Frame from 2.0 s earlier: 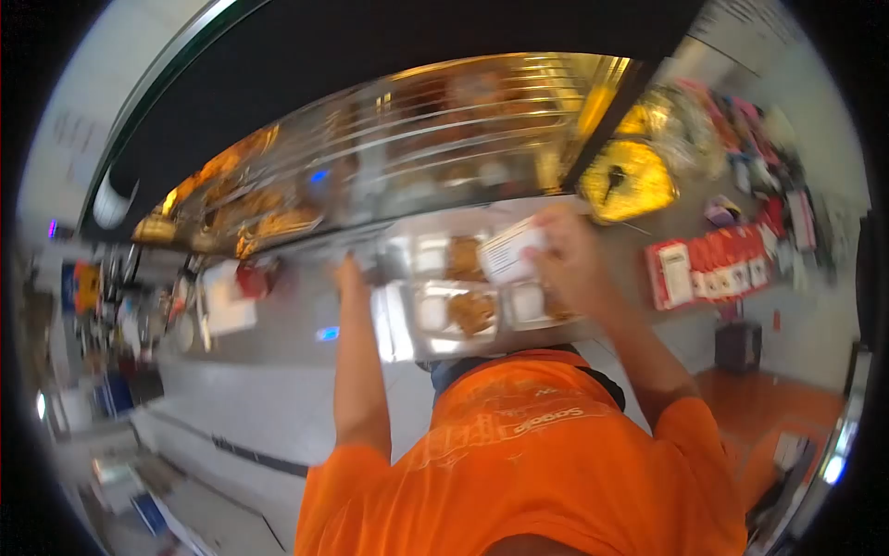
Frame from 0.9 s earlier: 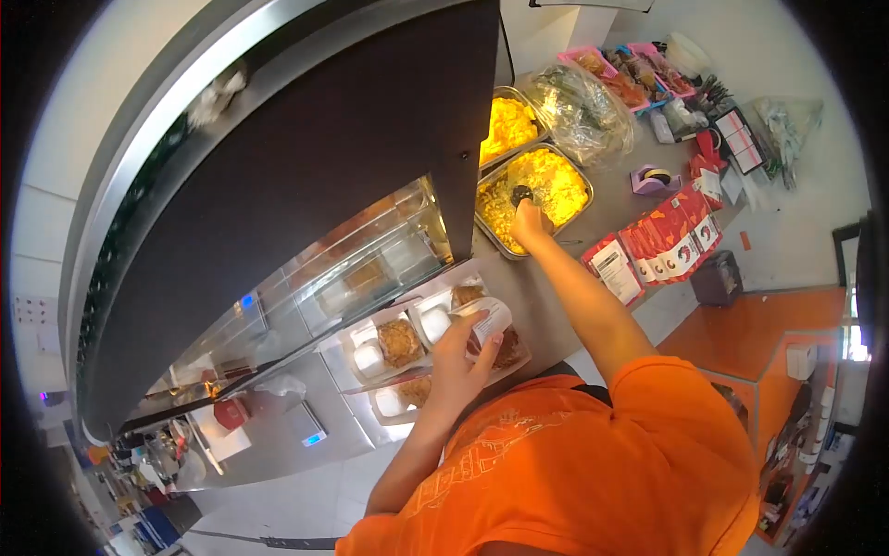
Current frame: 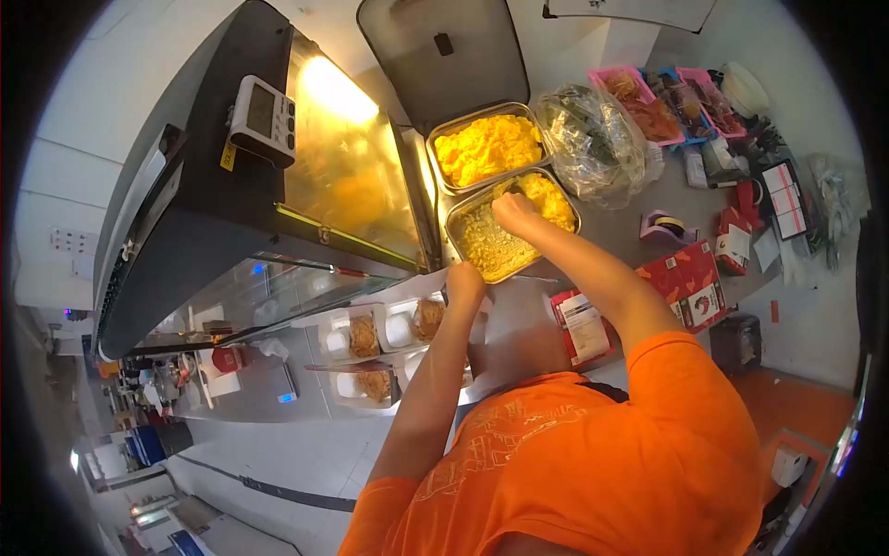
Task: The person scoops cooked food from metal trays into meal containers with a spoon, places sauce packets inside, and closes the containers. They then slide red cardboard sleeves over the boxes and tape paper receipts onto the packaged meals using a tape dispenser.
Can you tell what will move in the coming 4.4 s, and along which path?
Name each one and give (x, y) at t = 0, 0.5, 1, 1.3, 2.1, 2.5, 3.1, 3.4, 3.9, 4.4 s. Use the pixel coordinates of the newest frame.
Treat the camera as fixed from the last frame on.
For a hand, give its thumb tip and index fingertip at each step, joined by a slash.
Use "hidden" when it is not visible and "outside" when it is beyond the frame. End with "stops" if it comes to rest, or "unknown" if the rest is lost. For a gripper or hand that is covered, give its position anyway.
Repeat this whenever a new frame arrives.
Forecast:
white paper receipt: (483, 302) (480, 300) (475, 356) (469, 403) (485, 326) (490, 301) (457, 335) (470, 311) (492, 268) hidden
black serving spoon: (500, 195) (466, 243) (492, 254) (463, 304) (545, 210) (522, 235) (506, 270) (485, 310) (452, 367) (535, 239)
paper meal box with chicken and rice: (421, 368) (421, 368) (421, 368) (425, 376) (414, 387) stops
left hand: (470, 272)/(468, 272) (469, 263)/(464, 270) (475, 283)/(468, 292) (471, 392)/(469, 395) (473, 291)/(465, 291) (475, 285)/(473, 283) (465, 284)/(458, 298) (550, 245)/(535, 261) (509, 240)/(490, 255) (472, 273)/(467, 273)
right hand: (503, 210)/(504, 211) (482, 249)/(483, 248) (501, 243)/(506, 248) (478, 290)/(486, 293) (555, 222)/(557, 222) (524, 246)/(530, 247) (498, 251)/(500, 256) (494, 320)/(494, 325) (473, 370)/(473, 363) (545, 243)/(547, 240)

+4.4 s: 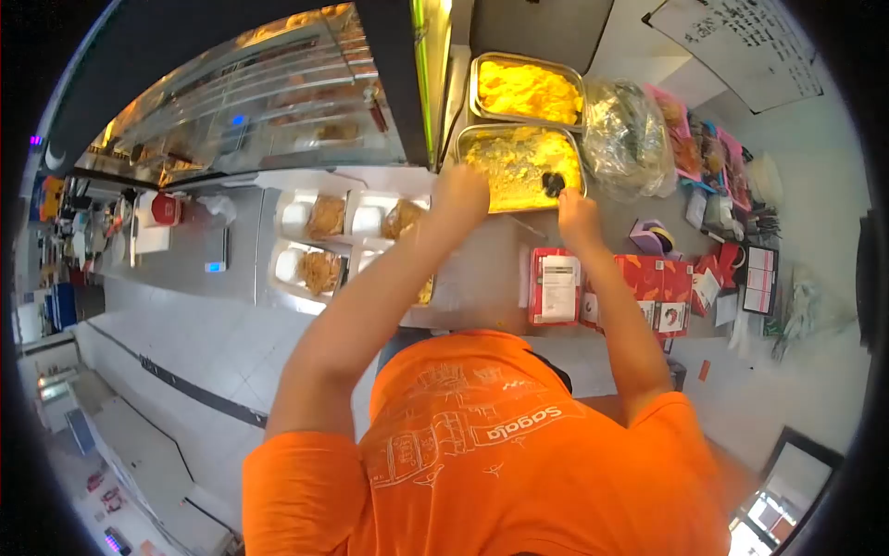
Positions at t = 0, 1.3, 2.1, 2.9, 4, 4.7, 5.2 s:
white paper receipt: hidden (415, 250) (356, 283) hidden (474, 226) stops
black serving spoon: (553, 183) (490, 197) (328, 203) (558, 143) (490, 186) (512, 149) (520, 164)
paper meal box with chicken and rice: (393, 274) (393, 274) (384, 293) (386, 274) stops
left hand: (483, 186)/(476, 185) (419, 219)/(411, 241) (357, 298)/(353, 276) (479, 213)/(476, 212) (472, 194)/(463, 201) stops
right hand: (562, 190)/(562, 190) (520, 186)/(525, 196) (349, 218)/(349, 213) (545, 156)/(548, 160) (508, 204)/(510, 204) (518, 164)/(520, 168) (529, 167)/(530, 164)

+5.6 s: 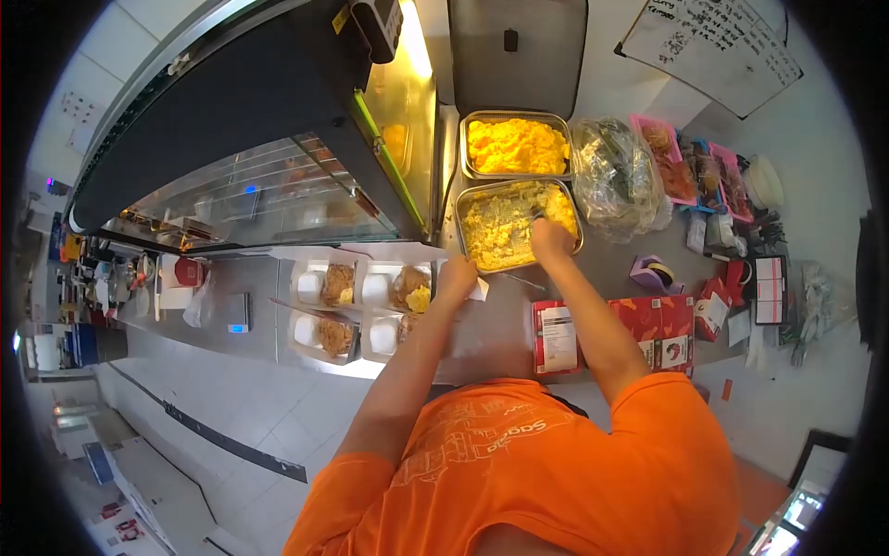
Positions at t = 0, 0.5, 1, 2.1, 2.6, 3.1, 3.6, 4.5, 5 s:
white paper receipt: (478, 289) (480, 291) (484, 295) (487, 299) (483, 305) (483, 315) hidden hidden (361, 387)
black serving spoon: (538, 213) (554, 231) (523, 235) (513, 243) (545, 237) (498, 256) (392, 320) (363, 330) (545, 226)
left hand: (476, 257)/(467, 263) (476, 258)/(468, 263) (482, 261)/(474, 269) (490, 267)/(479, 273) (481, 271)/(479, 269) (487, 278)/(483, 278) (355, 404)/(331, 402) (337, 425)/(327, 425) (311, 378)/(351, 355)
right hand: (532, 223)/(533, 228) (556, 240)/(557, 241) (526, 236)/(528, 245) (538, 237)/(542, 243) (542, 253)/(549, 257) (516, 246)/(522, 251) (402, 325)/(395, 326) (365, 336)/(366, 339) (576, 202)/(577, 205)

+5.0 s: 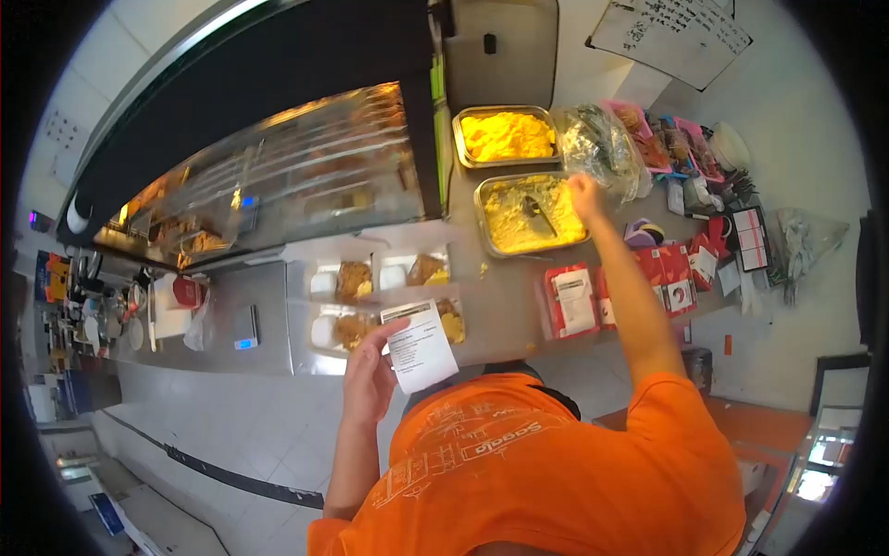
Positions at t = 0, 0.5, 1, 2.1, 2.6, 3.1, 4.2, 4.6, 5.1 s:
white paper receipt: (420, 347) (516, 284) (490, 304) (338, 420) (332, 413) (328, 408) (441, 338) (618, 270) (651, 252)
green sauce packets: hidden hidden (612, 138) (435, 258) (438, 260) hidden hidden hidden hidden
left hand: (369, 342)/(401, 321) (486, 274)/(490, 271) (461, 299)/(468, 290) (315, 421)/(328, 406) (311, 417)/(322, 400) (307, 413)/(321, 395) (391, 347)/(427, 311) (609, 262)/(608, 255) (647, 242)/(642, 239)
right hand: (571, 175)/(572, 179) (581, 143)/(593, 129) (621, 135)/(620, 128) (439, 244)/(415, 238) (429, 251)/(415, 231) (331, 249)/(331, 242) (590, 286)/(591, 260) (773, 179)/(772, 176) (723, 136)/(719, 128)

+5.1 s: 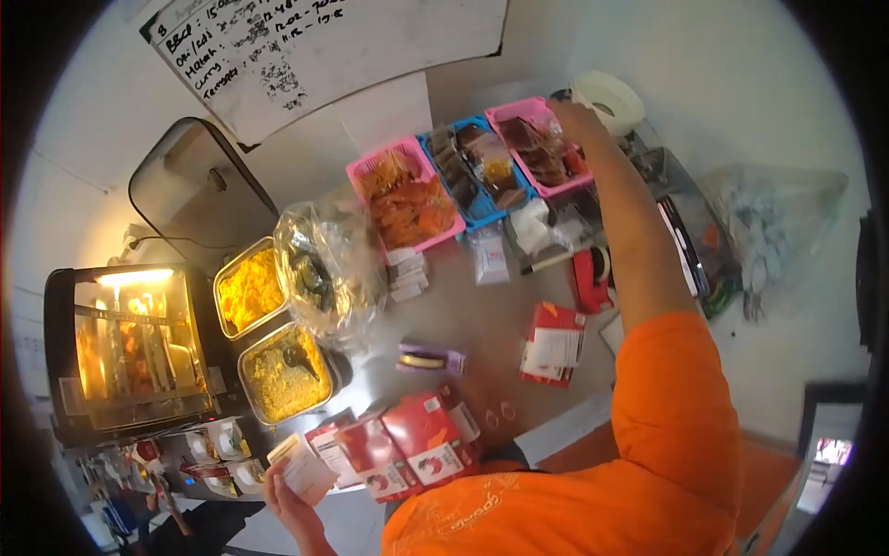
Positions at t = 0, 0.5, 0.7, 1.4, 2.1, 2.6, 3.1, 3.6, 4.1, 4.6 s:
white paper receipt: (303, 470) (323, 510) (320, 505) (309, 491) (256, 523) (240, 520) (231, 521) (227, 526) stops
red-orange sauce packets: hidden hidden (556, 134) (542, 193) (231, 506) (230, 485) (188, 449) hidden hidden hidden
left hand: (275, 473)/(286, 460) (310, 511)/(308, 501) (312, 505)/(309, 497) (298, 492)/(293, 481) (251, 523)/(245, 515) (236, 519)/(234, 513) (228, 519)/(225, 513) (224, 524)/(220, 519) (224, 528)/(221, 523) (228, 531)/(224, 525)
right hand: (563, 108)/(552, 97) (549, 124)/(548, 119) (560, 119)/(554, 113) (545, 199)/(523, 192) (221, 499)/(221, 495) (227, 485)/(213, 463) (183, 448)/(185, 443) (168, 464)/(167, 457) (234, 438)/(235, 430) (203, 447)/(204, 438)

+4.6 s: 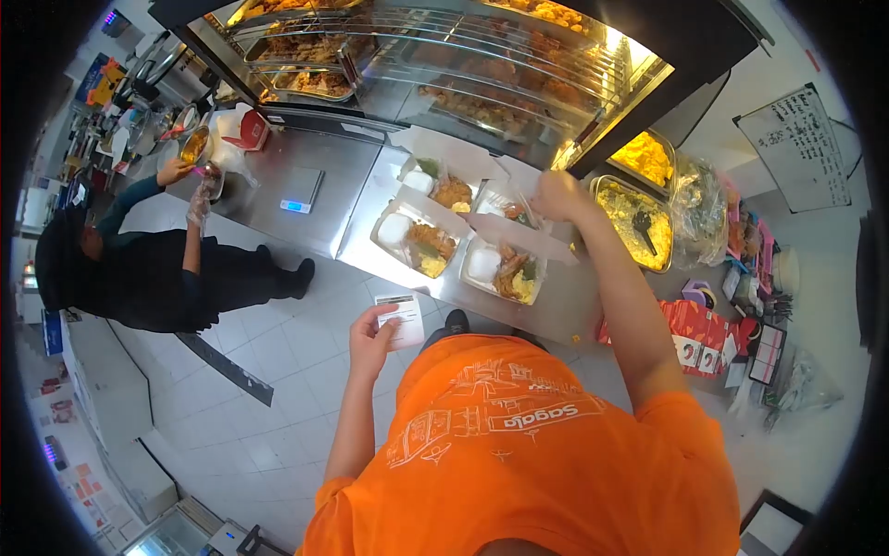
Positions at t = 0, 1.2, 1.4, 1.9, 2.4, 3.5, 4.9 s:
white paper receipt: (400, 320) (469, 320) (488, 319) (524, 325) (563, 340) (587, 310) (587, 303)
paper meal box with chicken and rice: (503, 270) (503, 270) (503, 270) (503, 270) (503, 270) (503, 270) (506, 290)
slim pen: hidden (628, 267) (628, 267) (628, 267) (628, 267) (617, 344) (572, 285)
left hand: (396, 317)/(397, 304) (460, 309)/(468, 298) (481, 308)/(488, 297) (517, 322)/(524, 300) (556, 337)/(568, 320) (575, 321)/(594, 297) (515, 328)/(516, 321)
right hand: (537, 199)/(544, 193) (765, 263)/(770, 260) (754, 269)/(750, 269) (594, 294)/(595, 283) (598, 269)/(603, 264) (596, 327)/(599, 329) (568, 327)/(573, 313)

